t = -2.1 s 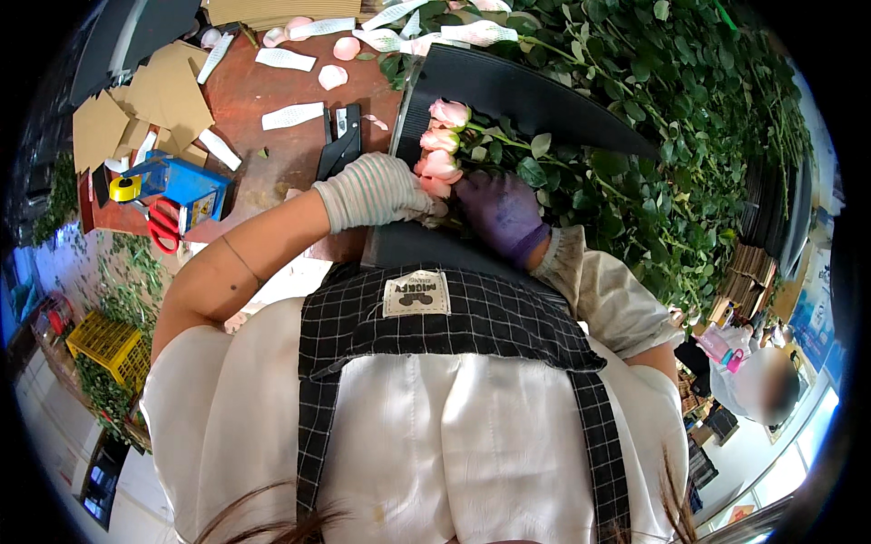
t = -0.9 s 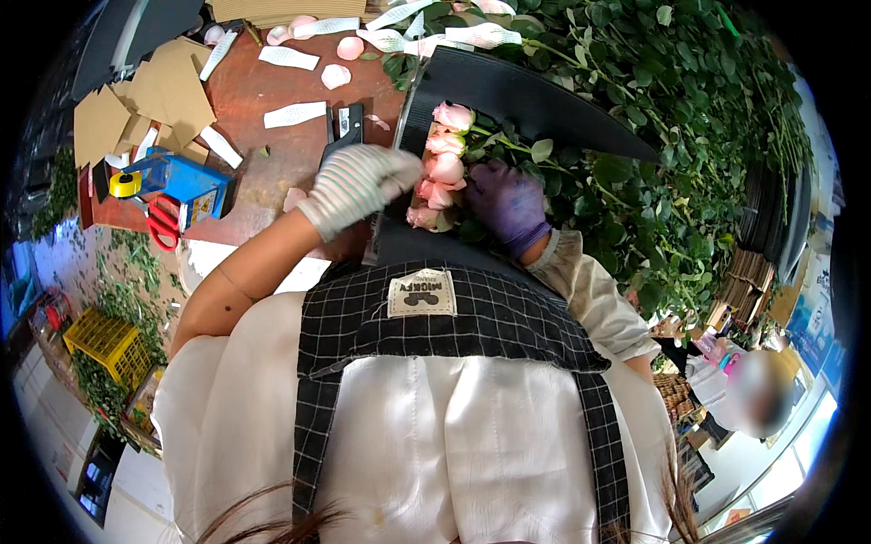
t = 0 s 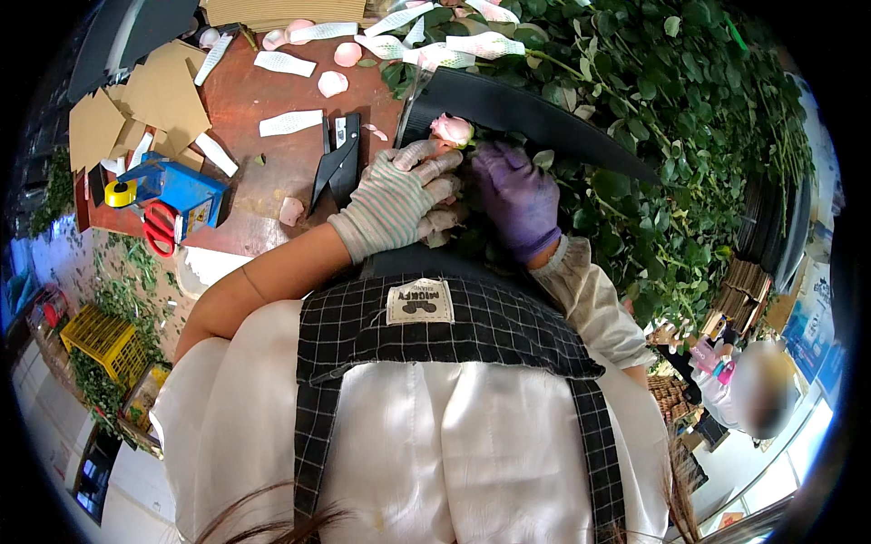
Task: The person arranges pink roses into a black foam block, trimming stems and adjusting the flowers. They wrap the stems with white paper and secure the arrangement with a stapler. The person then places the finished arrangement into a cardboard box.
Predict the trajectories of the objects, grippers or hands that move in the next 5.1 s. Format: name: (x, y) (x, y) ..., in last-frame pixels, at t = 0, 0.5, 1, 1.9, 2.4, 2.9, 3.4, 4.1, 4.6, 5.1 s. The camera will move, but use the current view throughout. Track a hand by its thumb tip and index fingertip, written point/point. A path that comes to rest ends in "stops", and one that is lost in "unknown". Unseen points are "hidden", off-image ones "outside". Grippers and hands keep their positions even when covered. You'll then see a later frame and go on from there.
row of pink roses: (448, 152) (450, 143) (453, 143) (433, 168) (413, 177) (395, 262) hidden hidden hidden hidden
black corrugated sheet: hidden hidden hidden outside hidden hidden (517, 117) (514, 115) (487, 123) (498, 112)
left hand: (455, 220)/(452, 187) (456, 216)/(456, 183) (444, 193)/(446, 159) (315, 65)/(305, 43) (159, 6)/(176, 4) unknown
right hand: (489, 169)/(478, 148) (490, 156)/(473, 130) (490, 173)/(480, 149) (461, 191)/(456, 163) (496, 204)/(488, 182) unknown

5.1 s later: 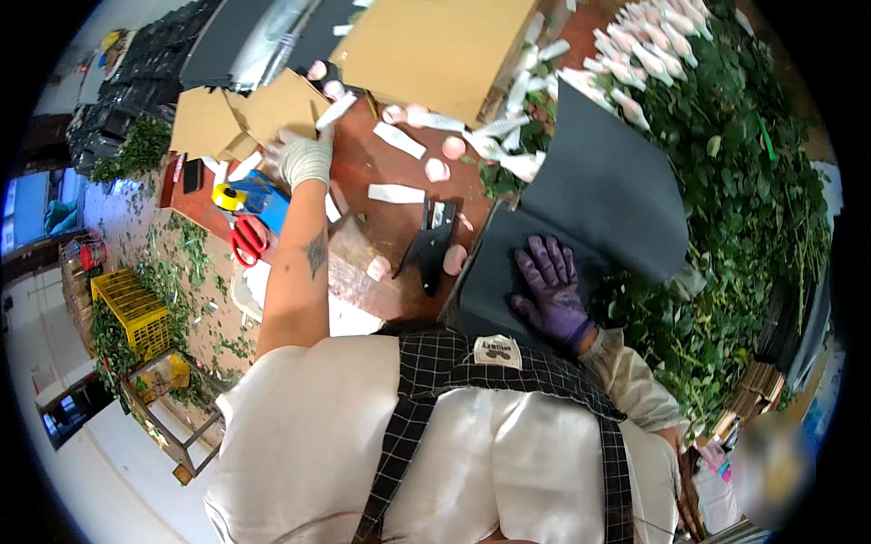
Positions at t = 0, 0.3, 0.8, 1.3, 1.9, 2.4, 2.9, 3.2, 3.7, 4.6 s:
black corrugated sheet: (565, 224) (564, 227) (586, 231) (586, 231) (586, 231) (596, 235) (585, 248) stops
small brown cardboard piece: (225, 125) (258, 114) (524, 278) (528, 272) (527, 278) (529, 279) (521, 292) stops
bunch of pink roses: hidden hidden hidden hidden hidden hidden (576, 186) (598, 154) (663, 99) (681, 101)
left hand: (334, 128)/(281, 128) (293, 131)/(283, 136) (518, 271)/(504, 265) (493, 253)/(470, 245) (512, 284)/(525, 236) (498, 305)/(526, 249) (504, 317)/(528, 261) (506, 309)/(532, 250) stops
right hand: (514, 302)/(520, 256) (520, 303)/(525, 253) (548, 282)/(558, 253) (504, 303)/(523, 252) (504, 296)/(529, 241) (634, 233)/(621, 217) (607, 229)/(590, 216) (623, 172)/(631, 168) (682, 129)/(682, 130) (688, 134)/(689, 135)

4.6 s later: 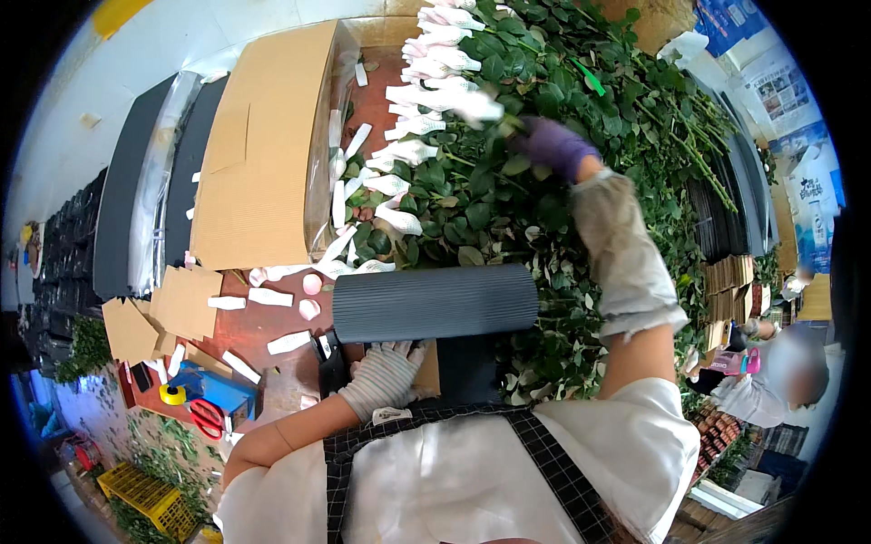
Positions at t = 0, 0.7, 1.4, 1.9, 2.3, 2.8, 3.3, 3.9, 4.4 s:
small brown cardboard piece: (426, 369) (426, 366) (426, 365) (428, 349) (415, 345) (428, 396) stops
bunch of pink roses: (483, 112) (456, 95) (402, 158) hidden (727, 352) (605, 440) (604, 436) (642, 465) (577, 407)
white mesh bud sleeves: hidden hidden hidden hidden (727, 335) (603, 515) outside outside outside
right hand: (504, 140)/(510, 135) (496, 144)/(502, 122) (438, 176)/(440, 167) unknown

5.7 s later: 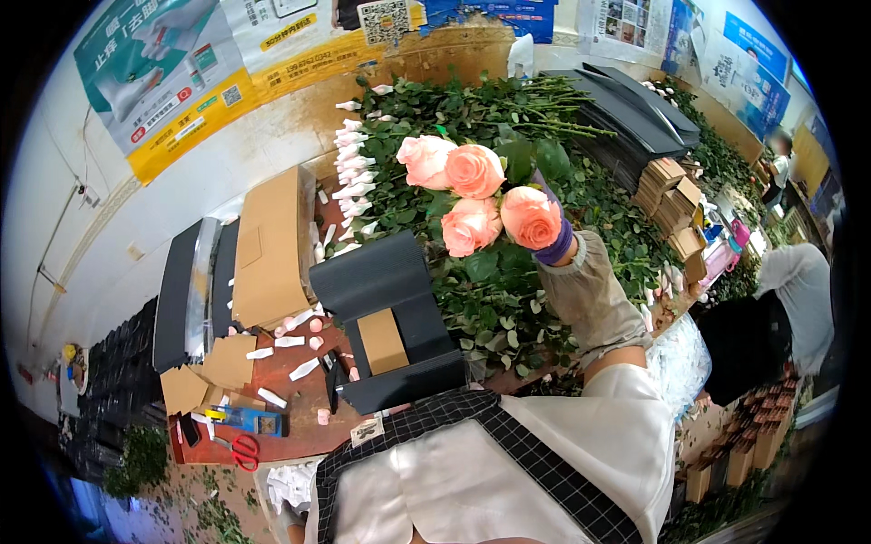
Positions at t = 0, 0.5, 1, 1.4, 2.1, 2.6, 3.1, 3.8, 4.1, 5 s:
bunch of pink roses: (476, 193) (734, 200) (653, 339) (532, 399) (531, 497) (508, 497) (458, 467) (517, 461) (511, 417) (437, 386)
single pink rose: (531, 218) (612, 285) (692, 371) (571, 418) (577, 486) (609, 455) (725, 381) hidden hidden hidden
left hand: (265, 496)/(269, 494) (205, 451)/(201, 444) (414, 407)/(411, 308) (545, 454)/(537, 378) (539, 500)/(532, 473) (485, 504)/(498, 472) (445, 463)/(446, 438) (536, 497)/(509, 432) (476, 477)/(433, 391) (394, 404)/(402, 346)
right hand: (467, 211)/(453, 156) (779, 325)/(816, 255) (682, 353)/(665, 288) (520, 412)/(518, 395) (527, 501)/(507, 457) (583, 450)/(559, 430) (692, 398)/(696, 394) (540, 498)/(497, 460) (507, 455)/(478, 425) (465, 415)/(435, 380)

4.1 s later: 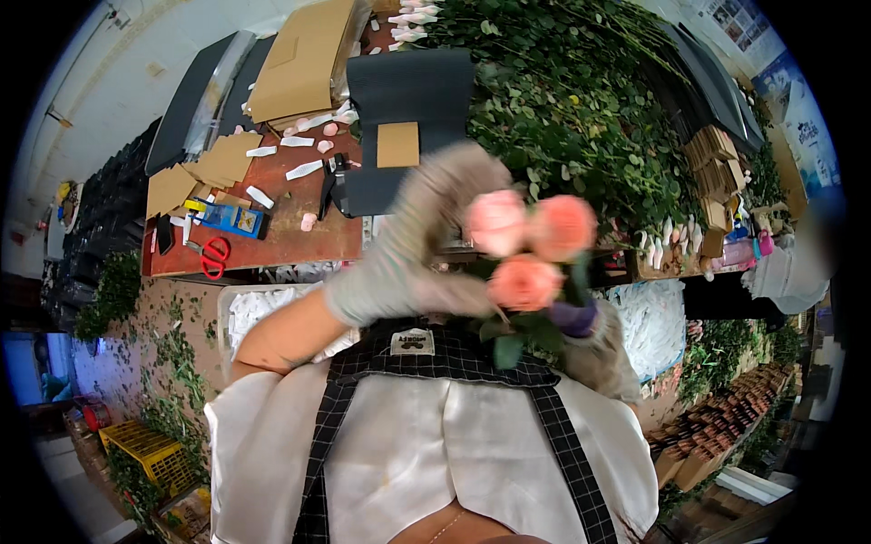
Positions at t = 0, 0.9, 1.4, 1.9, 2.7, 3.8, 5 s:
bunch of pink roses: (528, 248) (472, 158) (496, 173) (442, 110) (406, 151) (400, 191) hidden
left hand: (489, 279)/(474, 147) (432, 128)/(460, 79) (407, 94)/(421, 92) (418, 186)/(421, 191) (380, 160)/(387, 159) (400, 184)/(402, 181) (395, 176)/(405, 164)
right hand: (510, 292)/(489, 246) (482, 221)/(459, 175) (537, 212)/(518, 178) (488, 140)/(503, 101) (452, 177)/(451, 175) (434, 153)/(431, 144) (416, 187)/(418, 188)

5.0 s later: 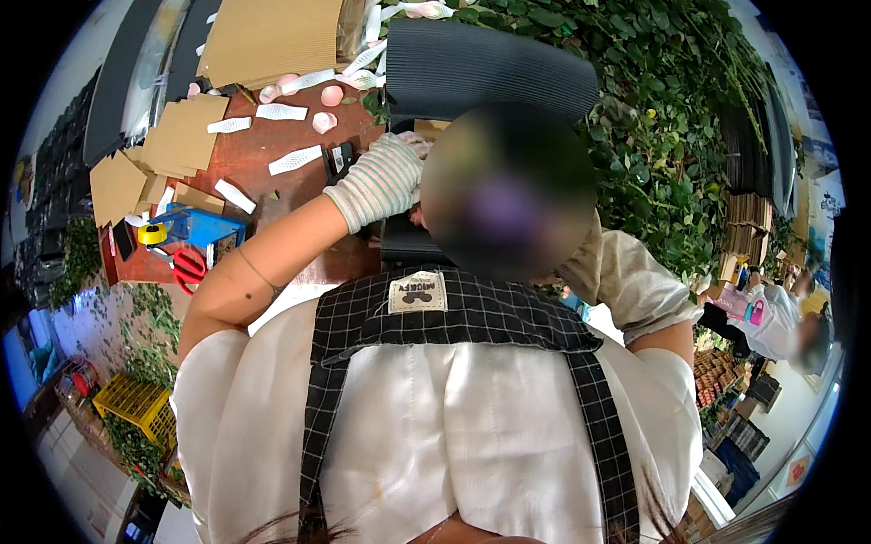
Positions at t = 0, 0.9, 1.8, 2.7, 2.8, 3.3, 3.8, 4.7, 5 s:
bunch of pink roses: hidden (442, 175) (435, 190) (441, 189) (440, 190) (434, 195) (451, 207) (452, 202) (454, 199)
bunch of roses in white mesh sleeves: hidden hidden hidden hidden hidden hidden (443, 5) outside hidden
left hand: (426, 188)/(441, 172) (433, 225)/(426, 213) (428, 217)/(434, 193) (439, 208)/(439, 190) (439, 211)/(440, 192) (420, 205)/(425, 184) (438, 213)/(447, 188) (424, 215)/(439, 193) (433, 209)/(442, 188)
right hand: (457, 218)/(457, 211) (470, 200)/(467, 186) (466, 209)/(472, 188) (465, 167)/(463, 145) (466, 165)/(456, 140) (468, 180)/(447, 160) (489, 192)/(470, 172) outside unknown

